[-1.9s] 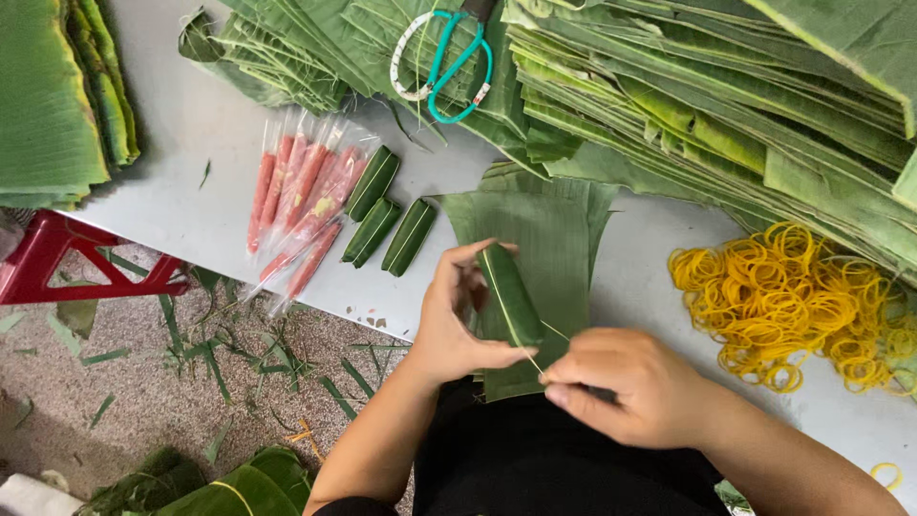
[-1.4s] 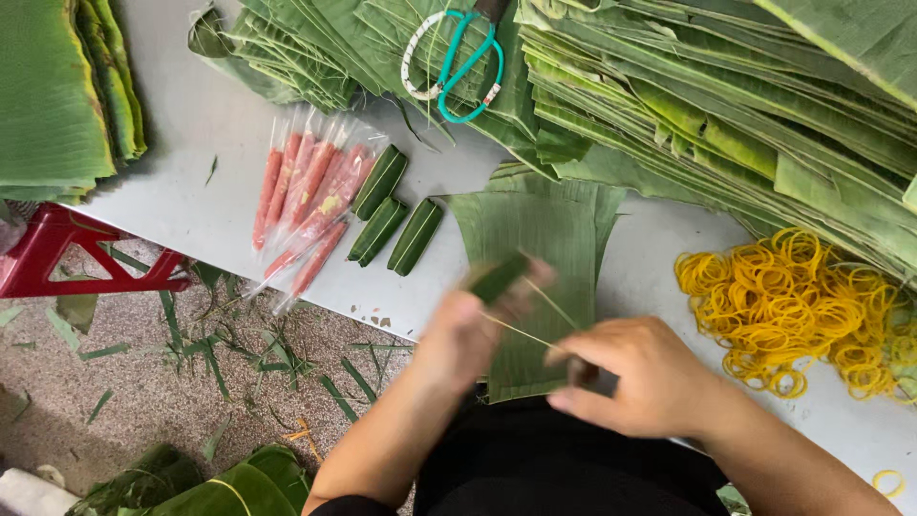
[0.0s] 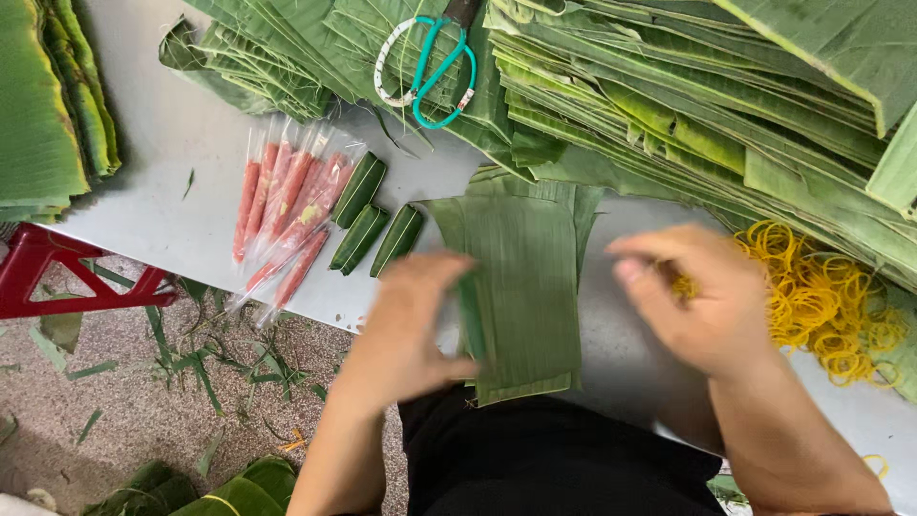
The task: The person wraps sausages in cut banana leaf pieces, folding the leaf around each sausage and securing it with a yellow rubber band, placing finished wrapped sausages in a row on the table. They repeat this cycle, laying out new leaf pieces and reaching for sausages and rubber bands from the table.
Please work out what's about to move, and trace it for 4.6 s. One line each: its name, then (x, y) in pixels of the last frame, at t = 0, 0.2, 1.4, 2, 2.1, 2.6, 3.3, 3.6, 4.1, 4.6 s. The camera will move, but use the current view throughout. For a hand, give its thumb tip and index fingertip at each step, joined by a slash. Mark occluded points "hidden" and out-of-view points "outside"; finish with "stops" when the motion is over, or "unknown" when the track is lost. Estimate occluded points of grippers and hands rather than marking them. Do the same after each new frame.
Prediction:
banana leaf parcel: (471, 315) (382, 249) hidden (374, 244) stops
torn banana leaf piece: (831, 43) (831, 43) (595, 152) (435, 180) (431, 196) (455, 205) (117, 372) (129, 391) (396, 243) (529, 286)
narrow banana leaf strip: hidden hidden (827, 300) (727, 274) (727, 274) (727, 274) (727, 274) (761, 282) outside (764, 29)
left hand: (472, 363)/(466, 259) (394, 299)/(377, 220) (297, 221)/(320, 189) (477, 230)/(505, 217) (449, 226)/(472, 212) (465, 250)/(487, 231) (109, 392)/(60, 349) (112, 414)/(89, 371) (421, 294)/(424, 255) (534, 342)/(542, 318)
right hand: (631, 271)/(628, 257) (783, 162)/(795, 123) (668, 255)/(657, 210) (603, 262)/(571, 237) (606, 250)/(576, 227) (561, 305)/(541, 277) (510, 413)/(506, 376) (589, 301)/(587, 250) (785, 161)/(770, 125) (839, 80)/(805, 50)

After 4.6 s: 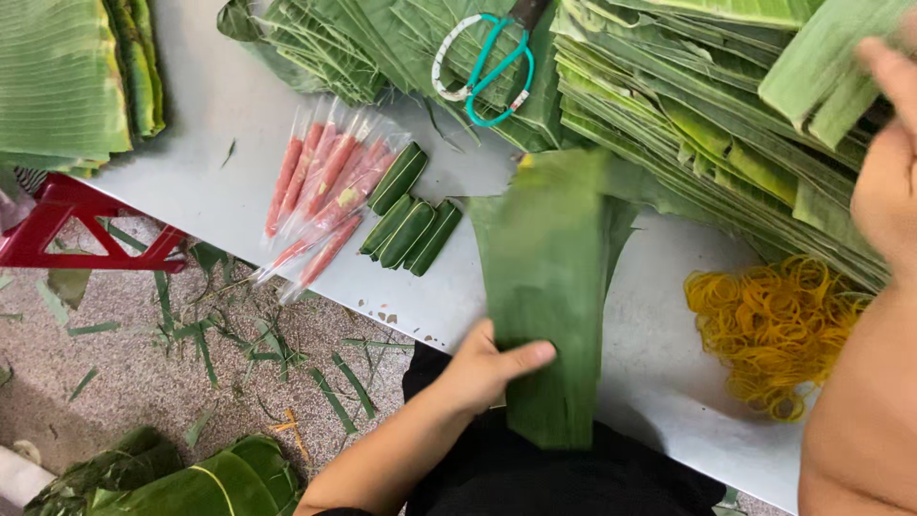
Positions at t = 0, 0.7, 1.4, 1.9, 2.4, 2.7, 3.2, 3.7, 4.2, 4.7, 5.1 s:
torn banana leaf piece: (552, 294) (509, 267) (531, 335) (542, 345) (568, 363) (586, 292) (547, 294) (541, 298) (540, 291) (540, 295) (544, 276)
narrow banana leaf strip: (831, 64) (815, 85) stops
plastic-wrapped pink sausage: (330, 249) (330, 249) (330, 249) (330, 249) (330, 249) (330, 249) (339, 251) (539, 333) (542, 329) hidden hidden
left hand: (547, 351)/(557, 329) (511, 291)/(508, 280) (488, 366)/(510, 342) (534, 279)/(567, 278) (560, 383)/(560, 354) (450, 287)/(439, 259) (354, 269)/(342, 260) (495, 329)/(513, 324) (520, 371)/(520, 342) (513, 347)/(529, 323) (518, 317)/(526, 296)
right hand: (893, 125)/(863, 91) (643, 292)/(621, 305) (561, 297)/(509, 265) (585, 377)/(544, 342) (580, 316)/(600, 312) (597, 324)/(588, 299) (522, 375)/(515, 328) (575, 345)/(571, 359) (561, 374)/(561, 336) (565, 352)/(557, 323) (560, 328)/(555, 302)

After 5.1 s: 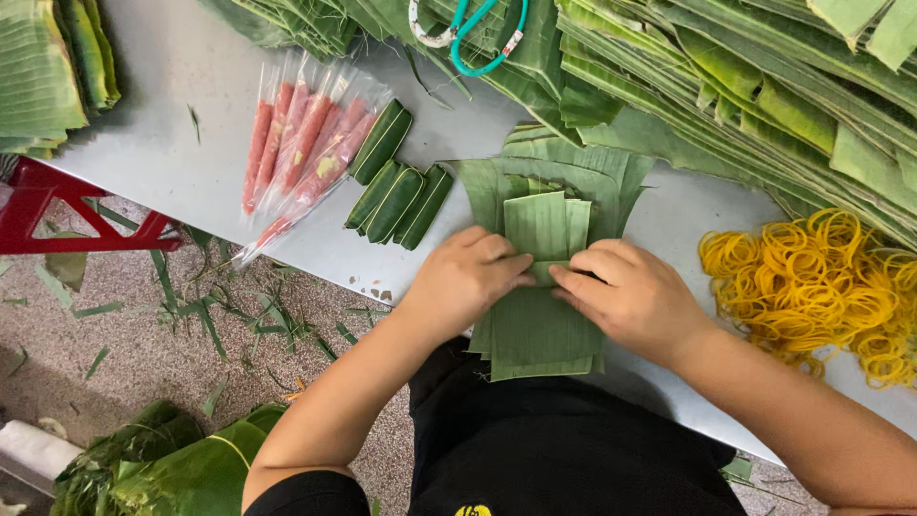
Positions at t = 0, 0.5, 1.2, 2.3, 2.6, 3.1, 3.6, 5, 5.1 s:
torn banana leaf piece: (546, 241) (548, 218) (546, 274) hidden hidden hidden hidden hidden hidden
banana leaf wrapper sheet: (545, 330) (545, 330) (556, 289) (553, 250) (552, 237) (555, 203) (573, 307) (581, 371) (588, 356)
left hand: (520, 285)/(528, 263) (529, 248)/(534, 226) (530, 348)/(543, 321) (543, 267)/(546, 243) (538, 265)/(547, 243) (543, 230)/(547, 176) (568, 316)/(575, 260) (549, 348)/(576, 280) (545, 336)/(582, 281)
right hand: (564, 295)/(559, 268) (567, 259)/(556, 236) (565, 356)/(563, 292) (567, 280)/(564, 249) (567, 263)/(564, 226) (565, 231)/(563, 187) (595, 280)/(567, 215) (564, 348)/(549, 325) (565, 341)/(555, 322)

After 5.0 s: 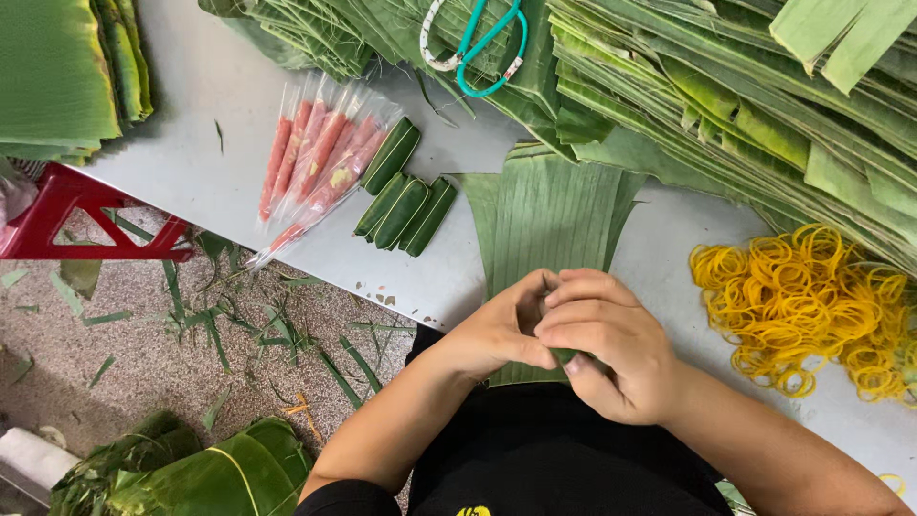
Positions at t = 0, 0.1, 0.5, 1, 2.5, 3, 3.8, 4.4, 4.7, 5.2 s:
narrow banana leaf strip: (838, 34) (838, 34) (838, 34) (838, 34) (838, 34) (838, 34) (838, 34) (838, 34) (826, 7) (471, 178)
banana leaf wrapper sheet: (565, 353) (570, 340) (558, 303) (593, 330) (526, 275) (515, 279) (568, 325) (372, 211) (347, 194) (347, 194)
yellow rubber band: hidden hidden hidden hidden (535, 313) (567, 304) (592, 347) hidden hidden hidden
left hand: (546, 356)/(574, 293) (541, 344)/(580, 294) (571, 346)/(565, 263) (558, 352)/(598, 293) (541, 335)/(515, 222) (544, 313)/(487, 221) (570, 386)/(569, 258) (379, 262)/(362, 177) (435, 249)/(429, 180) (500, 209)/(517, 170)
right hand: (560, 356)/(546, 332) (561, 349)/(551, 330) (571, 345)/(574, 287) (612, 309)/(598, 297) (566, 355)/(572, 352) (663, 332)/(594, 310) (600, 319)/(567, 280) (730, 176)/(761, 120) (666, 210)/(725, 135) (773, 5)/outside

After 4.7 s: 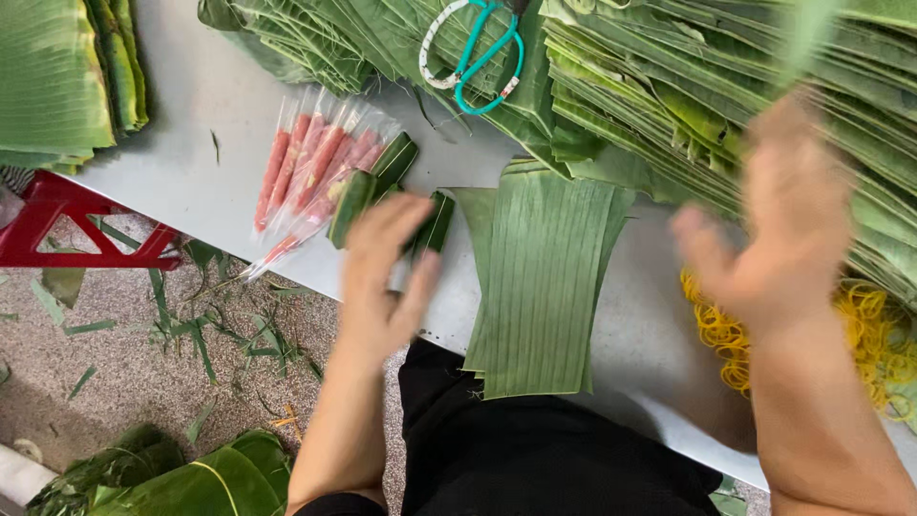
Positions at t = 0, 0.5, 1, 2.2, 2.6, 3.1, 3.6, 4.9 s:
narrow banana leaf strip: (807, 40) (467, 192) (571, 274) hidden hidden hidden hidden hidden
large bright green banana leaf: hidden outside (706, 102) (689, 95) stops
torn bright green banana leaf piece: hidden hidden hidden (433, 198) (548, 342) (563, 350) (533, 272) (536, 274)
plastic-wrapped pink sausage: hidden hidden hidden hidden (289, 240) (289, 240) (306, 221) (532, 320)
left hand: (430, 261)/(425, 194) (495, 222)/(511, 184) (487, 152)/(534, 139) (503, 315)/(535, 286) (506, 254)/(552, 266) (573, 362)/(556, 355) (303, 240)/(284, 230) (507, 322)/(522, 317)
right hand: (656, 225)/(712, 154) (756, 33)/outside (643, 210)/(642, 204) (586, 233)/(561, 146) (553, 365)/(534, 310) (573, 311)/(603, 309) (535, 353)/(508, 328) (561, 354)/(554, 343)

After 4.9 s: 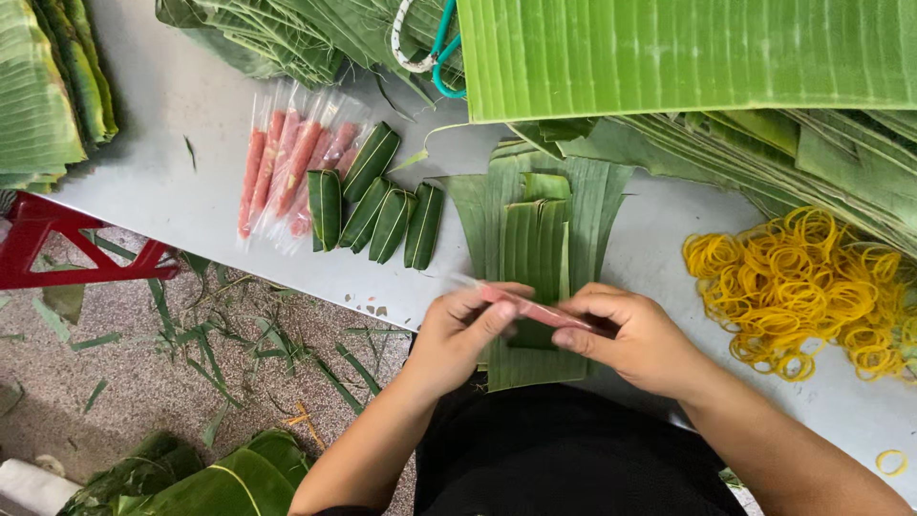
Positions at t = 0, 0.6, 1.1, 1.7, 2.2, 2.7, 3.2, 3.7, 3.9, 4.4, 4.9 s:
torn bright green banana leaf piece: (534, 258) (534, 258) (536, 254) (540, 252) (536, 263) (535, 250) (536, 261) (536, 295) (537, 291) (543, 282) (541, 265)
banana leaf wrapper sheet: (587, 229) (587, 229) (587, 229) (587, 229) (587, 229) (587, 229) (587, 229) (552, 243) (552, 241) (547, 243) (544, 237)
left hand: (508, 310)/(524, 303) (508, 310)/(498, 306) (530, 313)/(532, 289) (527, 311)/(527, 287) (530, 327)/(532, 309) (520, 297)/(523, 278) (522, 393)/(532, 369) (500, 395)/(499, 385) (519, 351)/(514, 337) (531, 309)/(527, 287) (531, 303)/(531, 280)
right hand: (566, 338)/(558, 327) (563, 319)/(577, 312) (560, 318)/(547, 289) (554, 319)/(548, 295) (554, 333)/(550, 304) (562, 299)/(549, 270) (568, 313)/(548, 283) (559, 400)/(546, 323) (563, 373)/(549, 318) (558, 342)/(550, 307) (559, 310)/(552, 286)

